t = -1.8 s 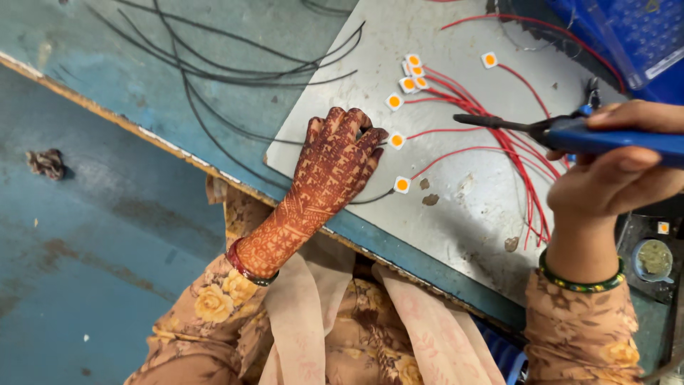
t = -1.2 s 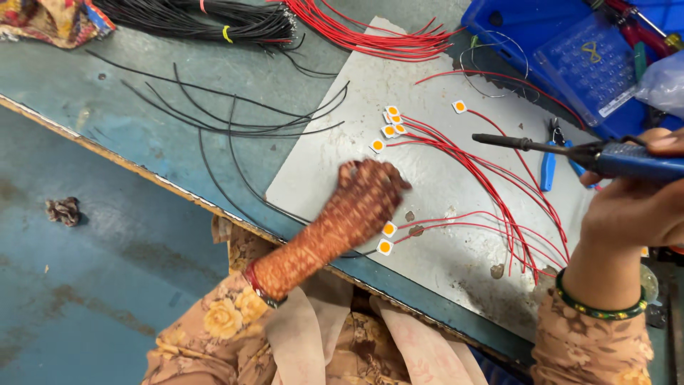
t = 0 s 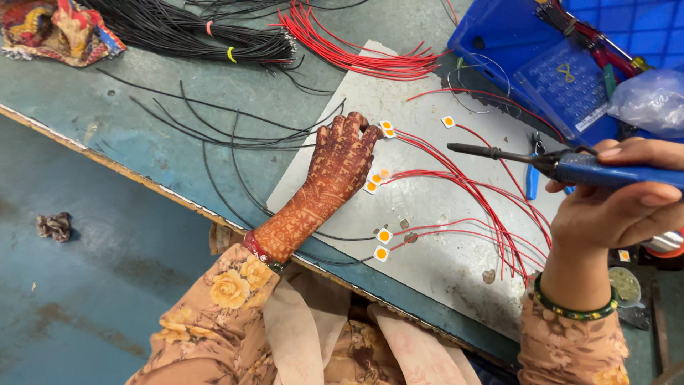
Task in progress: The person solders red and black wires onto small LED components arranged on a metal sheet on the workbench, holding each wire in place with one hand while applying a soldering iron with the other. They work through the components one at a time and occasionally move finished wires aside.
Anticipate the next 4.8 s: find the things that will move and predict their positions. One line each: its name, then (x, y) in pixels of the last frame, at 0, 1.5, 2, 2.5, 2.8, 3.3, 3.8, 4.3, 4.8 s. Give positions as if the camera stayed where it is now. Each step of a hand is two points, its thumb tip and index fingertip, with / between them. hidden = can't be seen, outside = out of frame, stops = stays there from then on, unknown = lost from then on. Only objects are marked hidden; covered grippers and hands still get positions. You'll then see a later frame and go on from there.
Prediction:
blue soldering iron: (575, 168) (553, 166) (484, 198) (449, 219) (443, 222) (433, 224) (422, 235) (500, 213) (542, 208)
LED with red lead: (371, 186) (371, 186) (371, 186) (371, 186) (371, 186) (371, 186) (371, 186) (378, 217) (377, 217)
black wire: (235, 144) (239, 147) (244, 181) (258, 203) (258, 203) (261, 202) stops
left hand: (368, 156)/(375, 135) (322, 152)/(318, 140) (349, 196)/(351, 181) (359, 229)/(359, 220) (360, 229)/(361, 220) (359, 229)/(361, 219) (361, 229)/(362, 218) (364, 228)/(364, 215) (385, 208)/(386, 195)
right hand: (668, 202)/(616, 166) (632, 202)/(587, 163) (478, 211)/(477, 181) (444, 234)/(434, 209) (434, 235)/(428, 211) (425, 238)/(421, 214) (412, 247)/(413, 223) (508, 243)/(497, 194) (588, 244)/(575, 191)

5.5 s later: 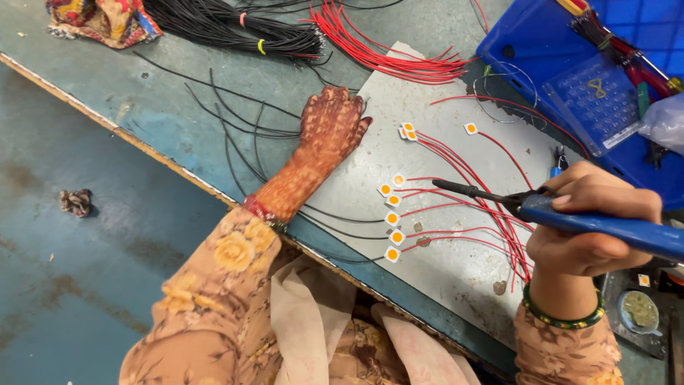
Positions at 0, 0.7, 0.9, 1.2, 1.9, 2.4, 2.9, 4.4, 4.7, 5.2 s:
blue soldering iron: (556, 212) (501, 205) (481, 208) (467, 208) (454, 210) (449, 214) (440, 220) (543, 201) (510, 196) (477, 181)
black wire: (278, 130) (291, 173) (283, 177) (284, 176) (285, 178) (286, 179) (286, 180) (291, 191) stops
black wire: (273, 136) (273, 136) (273, 136) (273, 136) (273, 136) (273, 136) (273, 136) (265, 135) (266, 142) (276, 165)
left hand: (367, 115)/(357, 102) (364, 211)/(374, 198) (363, 218)/(375, 200) (364, 217)/(375, 203) (367, 219)/(380, 206) (367, 220)/(380, 207) (368, 222)/(380, 206) (365, 89)/(357, 72) (360, 132)/(359, 117) (359, 204)/(363, 191)
right hand: (613, 257)/(590, 200) (503, 224)/(489, 187) (476, 220)/(469, 194) (458, 218)/(454, 196) (439, 219)/(440, 200) (435, 221)/(439, 203) (425, 229)/(432, 209) (545, 222)/(540, 180) (506, 209)/(502, 177) (482, 189)/(465, 171)

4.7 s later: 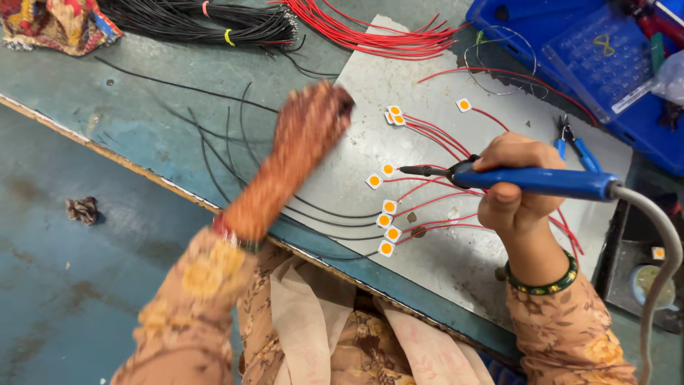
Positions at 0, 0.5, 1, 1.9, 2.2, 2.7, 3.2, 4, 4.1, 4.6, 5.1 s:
blue soldering iron: (508, 180) (472, 164) (459, 173) (452, 178) (443, 185) (433, 197) (538, 161) (541, 160) (528, 154) (470, 154) (459, 161)
LED with red lead: (374, 181) (374, 181) (374, 181) (374, 181) (374, 181) (374, 181) (378, 180) (381, 204) stops
black wire: (246, 140) (260, 164) (263, 165) (265, 164) (265, 164) (267, 163) (270, 164) (271, 184) stops
black wire: (198, 89) (198, 89) (198, 89) (198, 89) (198, 89) (198, 89) (198, 89) (225, 101) (254, 134) (269, 147) (268, 148)
left hand: (348, 118)/(345, 102) (354, 194)/(356, 180) (355, 195)/(358, 180) (356, 195)/(359, 180) (355, 195)/(359, 179) (358, 191)/(363, 174) (375, 188)/(379, 167) (314, 107)/(311, 97) (341, 132)/(348, 122) (364, 180)/(367, 167) (366, 182)/(370, 169)
right hand: (503, 196)/(499, 159) (477, 174)/(460, 153) (451, 181)/(444, 163) (441, 185)/(439, 166) (425, 195)/(429, 175) (410, 209)/(422, 184) (569, 185)/(567, 139) (556, 179)/(544, 139) (535, 168)/(518, 137) (464, 161)/(457, 143) (443, 166)/(442, 153)

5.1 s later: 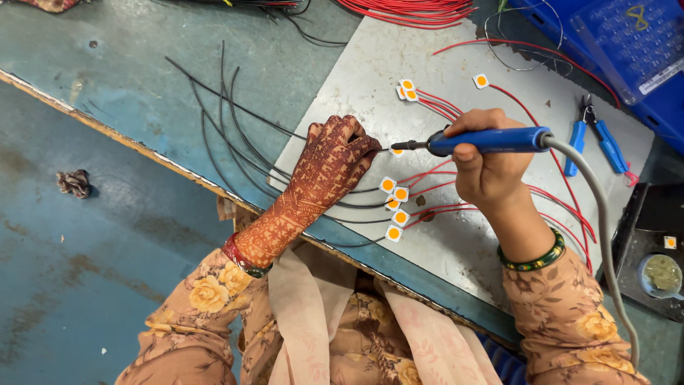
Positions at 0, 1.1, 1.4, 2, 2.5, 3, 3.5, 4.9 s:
blue soldering iron: (472, 141) (452, 152) (512, 136) (623, 120) (679, 104) (672, 105) (668, 104) outside
LED with red lead: (397, 150) (397, 150) (398, 149) (398, 166) (397, 180) stops
black wire: (267, 122) (269, 123) (269, 123) (290, 132) (287, 143) stops
left hand: (370, 161)/(375, 148) (371, 160)/(375, 148) (370, 160)/(376, 148) (411, 165)/(424, 144) (403, 101)/(413, 78) (385, 113)/(388, 96) (376, 140)/(377, 130) (436, 83)/(443, 78)
right hand: (455, 147)/(453, 132) (428, 156)/(438, 143) (509, 148)/(498, 119) outside/(662, 120) outside outside outside outside

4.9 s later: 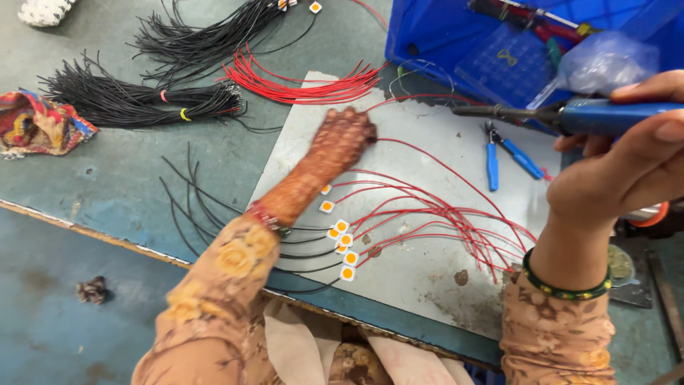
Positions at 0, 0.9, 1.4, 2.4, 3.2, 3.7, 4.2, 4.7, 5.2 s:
blue soldering iron: (582, 117) (536, 112) (459, 152) (486, 134) (451, 148) (391, 179) (380, 187) (379, 190) (356, 213)
black wire: hidden hidden (223, 172) (244, 174) (241, 174) (244, 206) stops
left hand: (372, 138)/(378, 133) (276, 125)/(277, 111) (302, 195)/(303, 186) (175, 131)/(138, 116) (313, 195)/(314, 185) (318, 216)/(322, 206) (320, 217)/(325, 207) (321, 217)/(327, 208) (319, 223)/(329, 206)
right hand: (672, 131)/(619, 117) (602, 122)/(561, 117) (461, 163)/(453, 140) (544, 141)/(511, 125) (451, 157)/(443, 139) (380, 188)/(380, 173) (370, 193)/(372, 177) (364, 196)/(369, 181) (337, 223)/(351, 206)

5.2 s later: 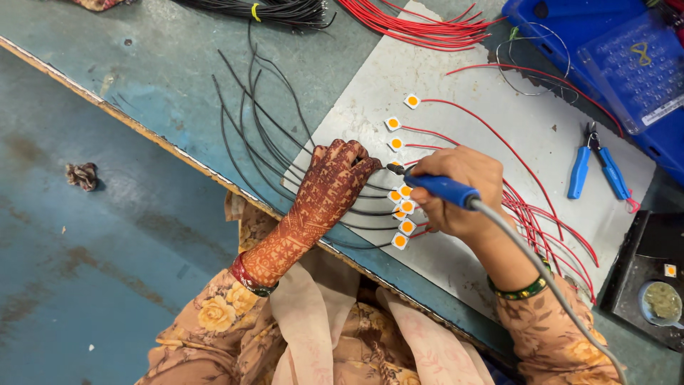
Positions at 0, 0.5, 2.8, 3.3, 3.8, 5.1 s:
blue soldering iron: (430, 183) (519, 161) (630, 150) (639, 153) (669, 151) (677, 149)
black wire: (296, 142) (296, 141) (305, 125) stops
black wire bundle with pink band: hidden hidden hidden hidden (347, 113) outside
right hand: (408, 188)/(423, 174) (526, 178)/(521, 143) outside/(650, 132) outside/(651, 135) outside outside

